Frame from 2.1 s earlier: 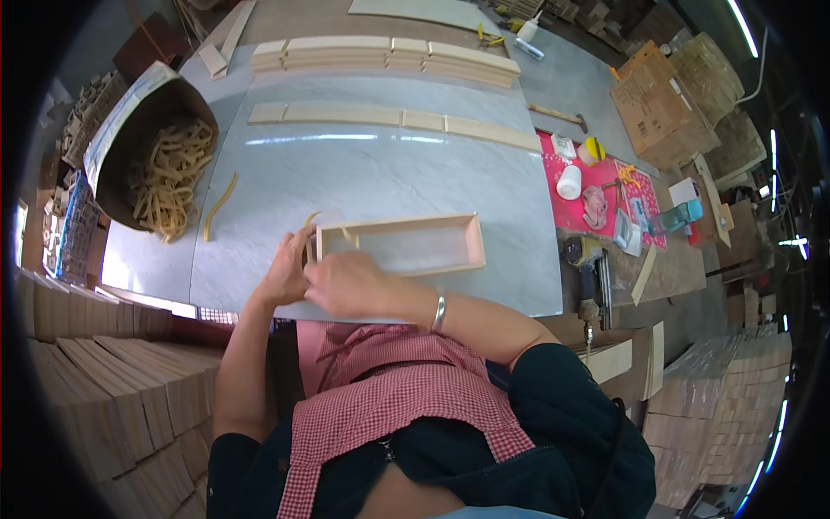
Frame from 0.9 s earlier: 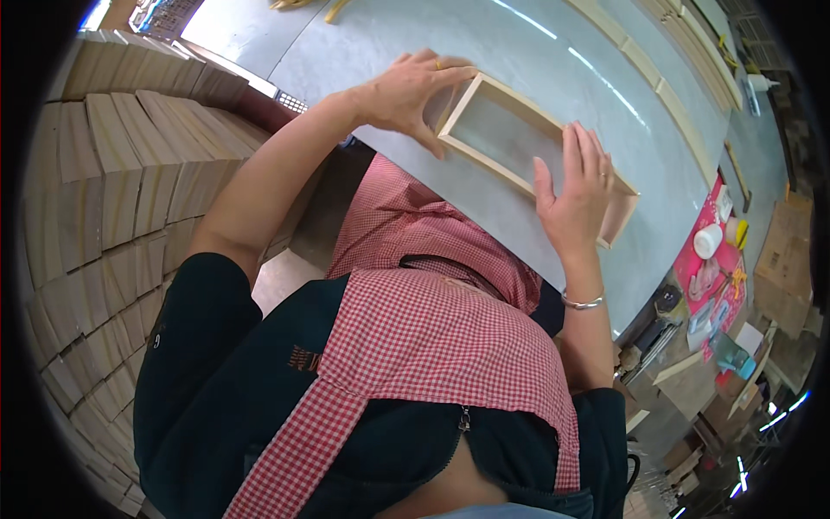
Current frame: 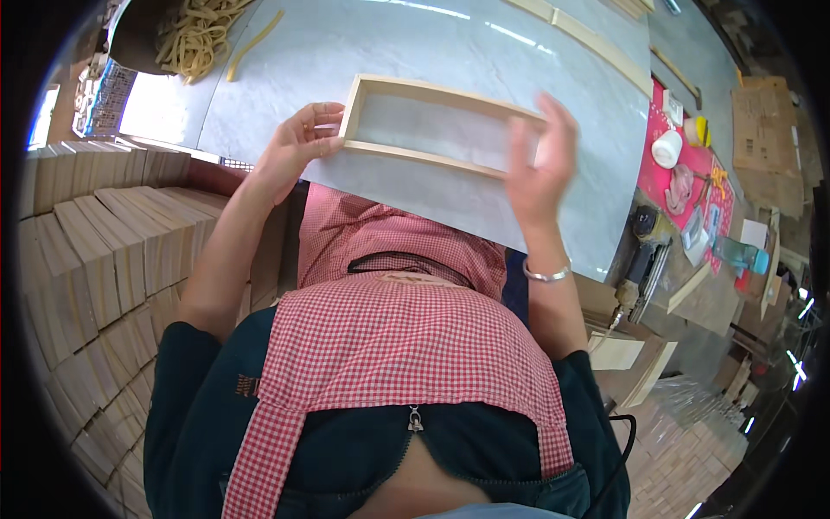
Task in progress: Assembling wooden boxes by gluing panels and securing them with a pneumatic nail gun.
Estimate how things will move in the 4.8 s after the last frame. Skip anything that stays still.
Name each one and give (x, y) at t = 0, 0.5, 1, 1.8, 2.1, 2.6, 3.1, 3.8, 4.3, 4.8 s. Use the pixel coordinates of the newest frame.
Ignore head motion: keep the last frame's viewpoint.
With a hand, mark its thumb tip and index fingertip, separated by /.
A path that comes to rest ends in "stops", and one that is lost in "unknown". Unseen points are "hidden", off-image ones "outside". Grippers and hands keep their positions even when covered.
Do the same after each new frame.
rectangular wooden box frame: (444, 126) (475, 117) (482, 116) (458, 113) stops
white glue bottle with red nozzle: (667, 148) (667, 148) (667, 148) (685, 154) (598, 143) (466, 136) (467, 105) (518, 107) (587, 154) (619, 183)
left hand: (343, 137)/(347, 120) (355, 87)/(364, 78) (365, 120)/(371, 89) (301, 122)/(309, 117) (363, 131)/(358, 106) (374, 132)/(376, 113) (376, 134)/(378, 115) (372, 135)/(374, 116) (366, 133)/(369, 114) (365, 132)/(368, 114)
right hand: (515, 130)/(533, 104) (600, 150)/(581, 141) (564, 178)/(565, 156) (687, 155)/(685, 165) (611, 156)/(620, 147) (455, 157)/(499, 111) (450, 123)/(492, 82) (499, 118)/(544, 88) (576, 163)/(617, 148) (611, 190)/(646, 184)

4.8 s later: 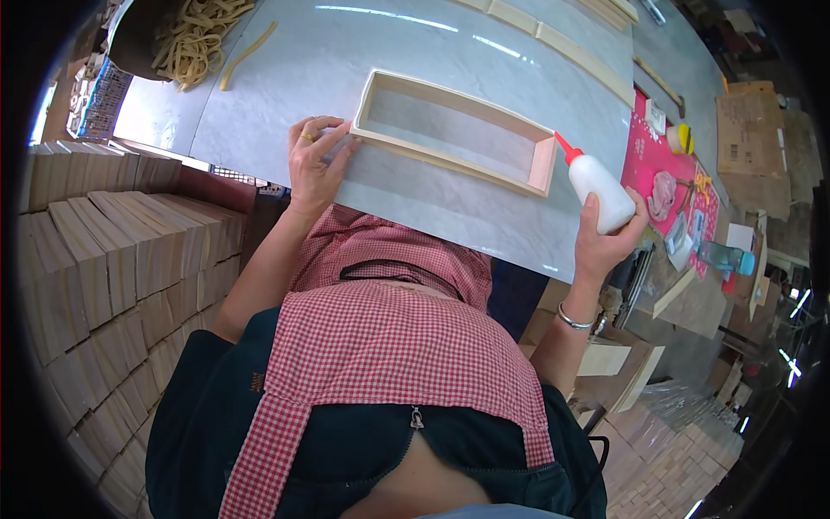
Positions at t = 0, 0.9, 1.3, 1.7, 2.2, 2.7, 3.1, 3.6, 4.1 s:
white glue bottle with red nozzle: (599, 191) (461, 201) (427, 181) (514, 224) (582, 257) (654, 182) (646, 147) (651, 160) (651, 160)
thin wooden panel: hidden hidden hidden hidden hidden hidden hidden (598, 356) (628, 378)
left hand: (351, 143)/(355, 126) (360, 141)/(363, 123) (356, 142)/(360, 124) (355, 140)/(360, 123) (350, 140)/(352, 124) (337, 149)/(339, 134) (321, 144)/(322, 130) (315, 131)/(309, 114) (344, 149)/(344, 123)
right hand: (590, 198)/(625, 190) (483, 213)/(525, 183) (440, 192)/(481, 159) (518, 229)/(563, 212) (578, 260)/(613, 252) (646, 185)/(660, 200) (646, 161)/(654, 172) (597, 346)/(587, 375) (626, 350)/(623, 360)

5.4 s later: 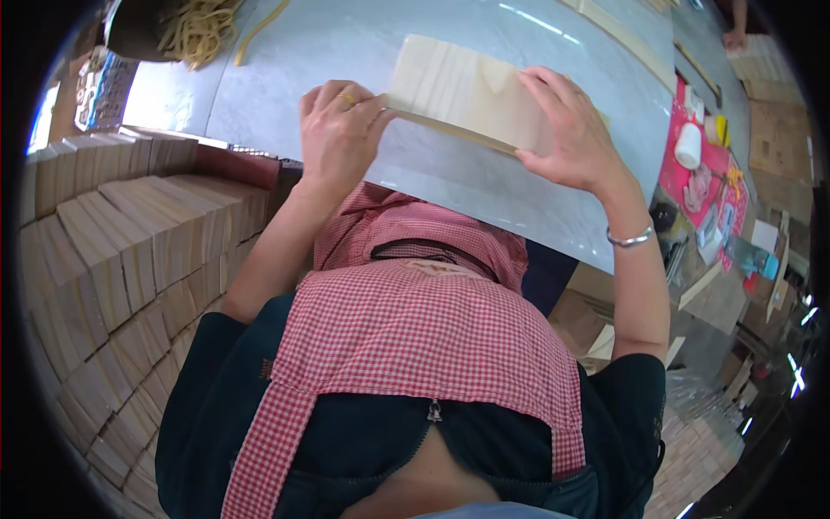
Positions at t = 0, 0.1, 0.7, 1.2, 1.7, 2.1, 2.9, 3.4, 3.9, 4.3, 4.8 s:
rectangular wooden box frame: (460, 134) (460, 134) (460, 134) (460, 134) (460, 134) (460, 134) (460, 134) (500, 140) (522, 151) (522, 154) (515, 152)
thin wooden panel: (477, 93) (480, 97) (503, 104) (504, 106) (498, 104) (498, 104) (498, 104) (510, 107) (521, 117) (518, 116) (514, 116)
yellow pneumatic nail gun: (665, 227) (665, 227) (665, 227) (665, 227) (661, 226) (686, 233) (651, 221) (654, 234) (633, 202) (630, 199) (621, 181)
left hand: (390, 111)/(384, 102) (386, 111)/(380, 102) (376, 111)/(370, 99) (369, 117)/(363, 93) (540, 152)/(541, 117) (542, 149)/(544, 121) (548, 152)/(553, 120) (473, 99)/(486, 63) (449, 130)/(464, 91) (445, 131)/(464, 89) (440, 139)/(451, 91)
right hand: (530, 143)/(528, 76) (539, 137)/(542, 78) (587, 183)/(589, 179) (582, 187)/(583, 185) (647, 242)/(669, 241) (662, 250)/(669, 252) (628, 244)/(634, 240) (624, 248)/(628, 250) (607, 227)/(617, 225) (603, 228)/(614, 226) (594, 216)/(612, 196)

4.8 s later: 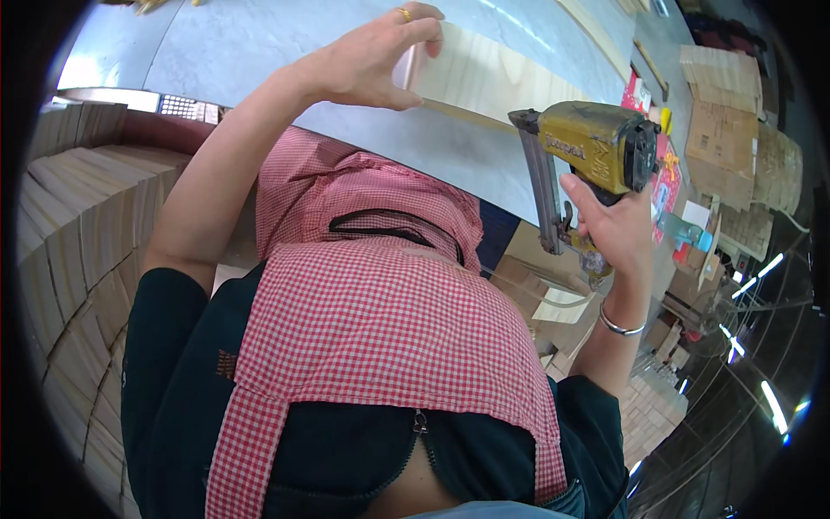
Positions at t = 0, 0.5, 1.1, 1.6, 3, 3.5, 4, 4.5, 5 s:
rectangular wooden box frame: (473, 118) (447, 86) (434, 85) (376, 31) (394, 50) (400, 54) (398, 56) (435, 82) (437, 92)
thin wooden panel: (497, 80) (515, 70) (523, 71) (414, 5) (427, 22) (430, 26) (431, 29) (453, 41) (432, 49)
yellow pneumatic nail gun: (590, 152) (570, 136) (568, 139) (588, 180) (578, 148) (583, 109) (584, 102) (616, 159) (636, 143)
left hand: (411, 96)/(433, 48) (436, 106)/(464, 56) (429, 100)/(454, 33) (403, 65)/(397, 41) outside (364, 16)/outside (391, 40)/outside (409, 61)/outside (493, 79)/(490, 23)
right hand: (567, 180)/(580, 164) (540, 170)/(557, 150) (533, 179)/(542, 163) (562, 195)/(571, 178) (550, 169)/(562, 150) (563, 137)/(570, 122) (566, 133)/(570, 118) (586, 173)/(595, 154) (607, 160)/(613, 157)

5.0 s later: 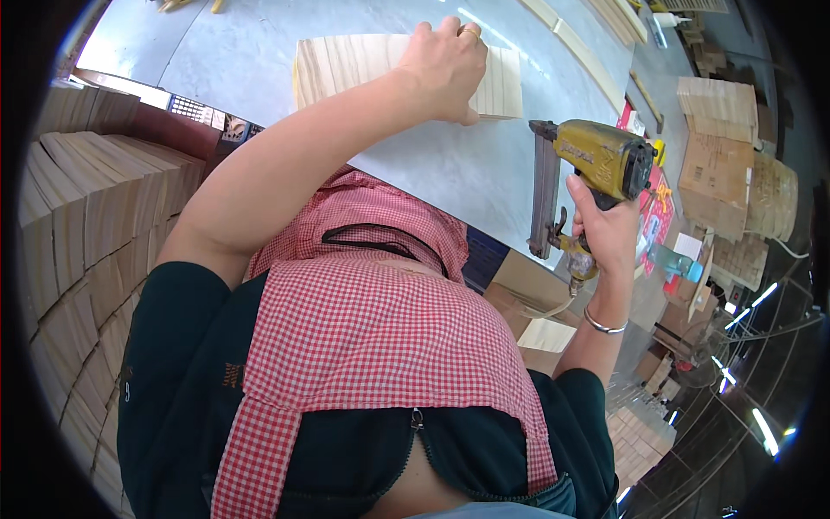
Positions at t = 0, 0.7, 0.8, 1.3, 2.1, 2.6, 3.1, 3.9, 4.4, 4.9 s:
rectangular wooden box frame: (409, 114) (423, 115) (421, 116) (450, 113) (435, 111) (396, 72) (398, 75) (400, 83) (392, 77) (360, 74)
thin wooden panel: (405, 73) (414, 75) (416, 75) (445, 72) (432, 70) (480, 54) (479, 55) (443, 38) (462, 52) (452, 63)
yellow pneumatic nail gun: (597, 162) (584, 141) (574, 141) (553, 134) (553, 134) (547, 113) (537, 109) (469, 23) (551, 53) (653, 221)
yellow rubber band: (296, 80) (297, 69) (302, 72) (337, 70) (369, 72) (393, 75) (394, 77) (395, 79) (389, 73) (353, 68)
left hand: (464, 102)/(462, 47) (427, 98)/(428, 32) (412, 93)/(411, 33) (429, 99)/(433, 41) (409, 113)/(395, 10) (418, 120)/(403, 4) (415, 118)/(398, 24) (417, 124)/(390, 30) (398, 124)/(390, 70) (362, 133)/(374, 115)
right hand: (571, 182)/(581, 180) (560, 168)/(571, 169) (553, 169)/(563, 167) (537, 165)/(550, 159) (535, 166)/(550, 163) (520, 173)/(530, 140) (516, 172)/(531, 138) (498, 101)/(512, 79) (544, 113)/(555, 88) (630, 230)/(637, 232)

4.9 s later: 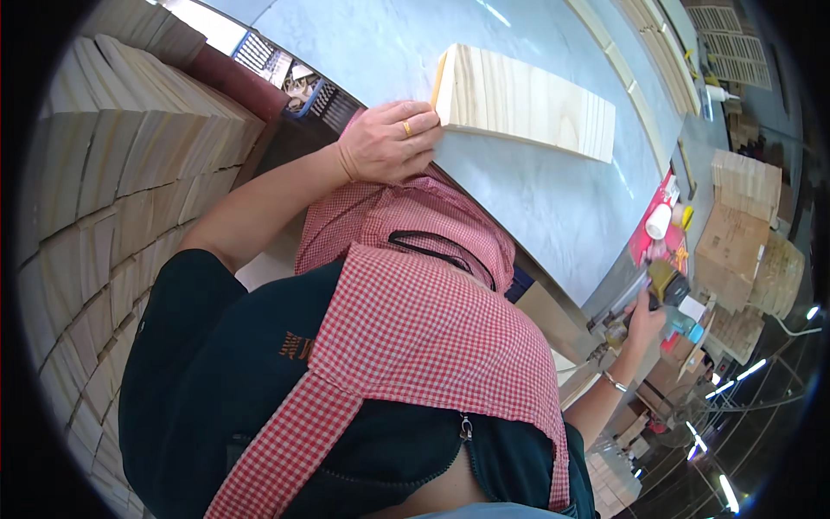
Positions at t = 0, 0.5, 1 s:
rectangular wooden box frame: (445, 88) (518, 141) (519, 145)
yellow pneumatic nail gun: (663, 285) (623, 285) (641, 298)
left hand: (430, 143)/(447, 130) (427, 57)/(442, 44) (412, 34)/(417, 35)
right hand: (640, 290)/(645, 294) (610, 300)/(626, 299) (613, 163)/(600, 168)

